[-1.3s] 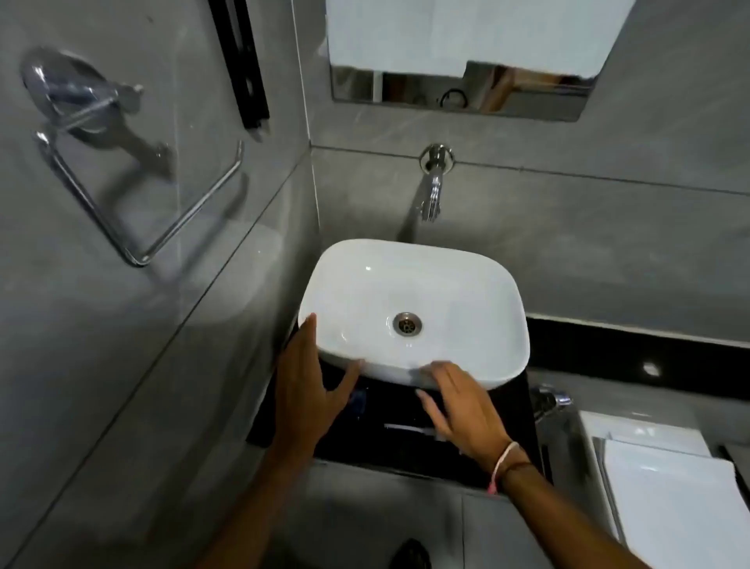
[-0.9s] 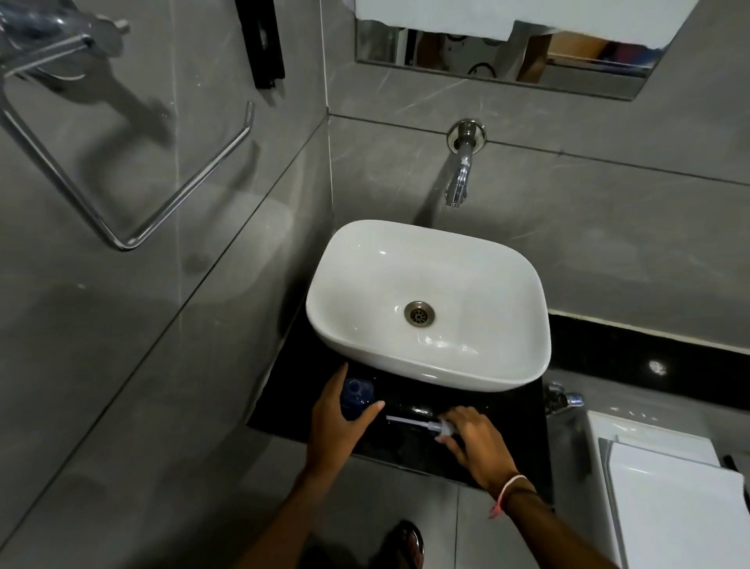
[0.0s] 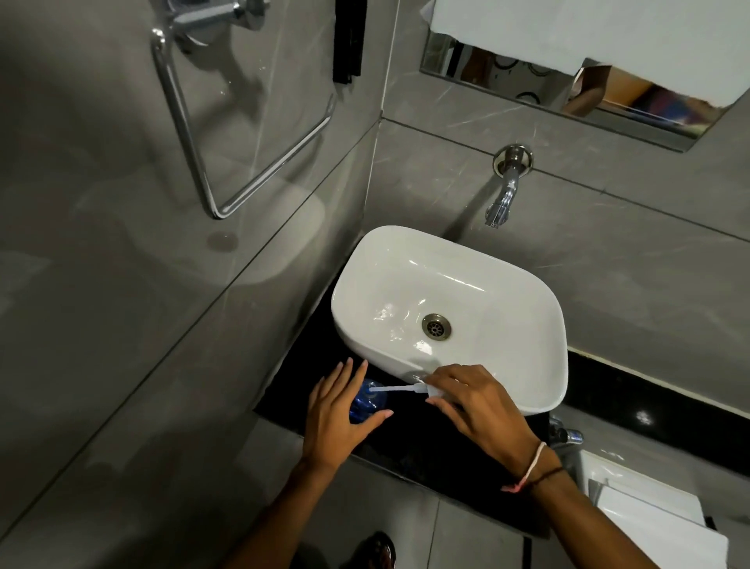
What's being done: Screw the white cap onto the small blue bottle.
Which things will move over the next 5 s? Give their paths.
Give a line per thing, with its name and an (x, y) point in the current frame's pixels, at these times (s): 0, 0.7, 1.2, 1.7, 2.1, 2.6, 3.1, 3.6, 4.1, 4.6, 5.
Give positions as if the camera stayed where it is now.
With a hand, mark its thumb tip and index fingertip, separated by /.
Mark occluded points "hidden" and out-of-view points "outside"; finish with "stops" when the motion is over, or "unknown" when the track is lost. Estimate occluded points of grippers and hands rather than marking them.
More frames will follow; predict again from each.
white pump cap with tube: (424, 388) (370, 384) stops
left hand: (391, 411)/(362, 363) (383, 411)/(360, 374) (380, 412)/(362, 370) (381, 414)/(362, 369) (377, 415)/(361, 368) (377, 415)/(362, 368) (378, 417)/(361, 368) (377, 418)/(361, 369) (377, 418)/(361, 369) (376, 418)/(362, 370) (371, 421)/(360, 378)
right hand: (431, 396)/(421, 377) (359, 394)/(363, 372) (367, 404)/(375, 380) (369, 403)/(376, 375) (367, 405)/(372, 379) (368, 406)/(379, 377) (365, 399)/(375, 378) (360, 397)/(368, 376) (359, 396)/(367, 375) (359, 397)/(365, 374) (356, 402)/(369, 363)

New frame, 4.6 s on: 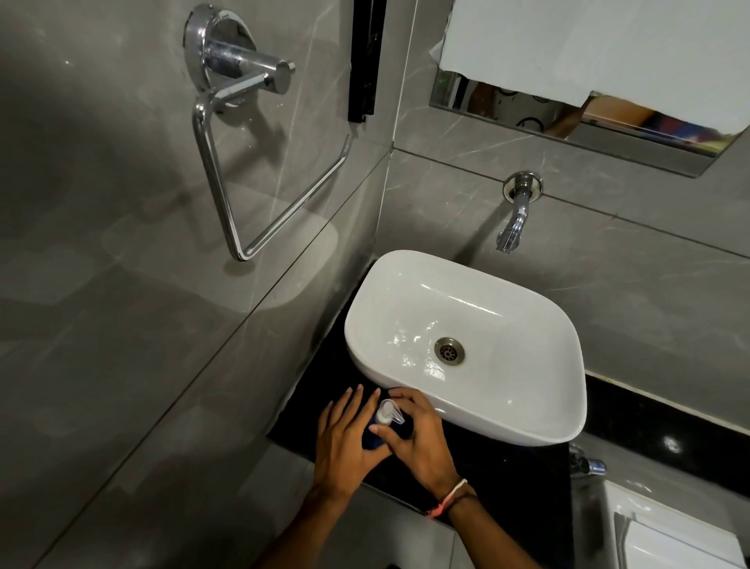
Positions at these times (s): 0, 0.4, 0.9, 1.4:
right hand: (372, 424)/(378, 401) (370, 430)/(382, 390) (372, 434)/(384, 421) (396, 412)/(389, 406)

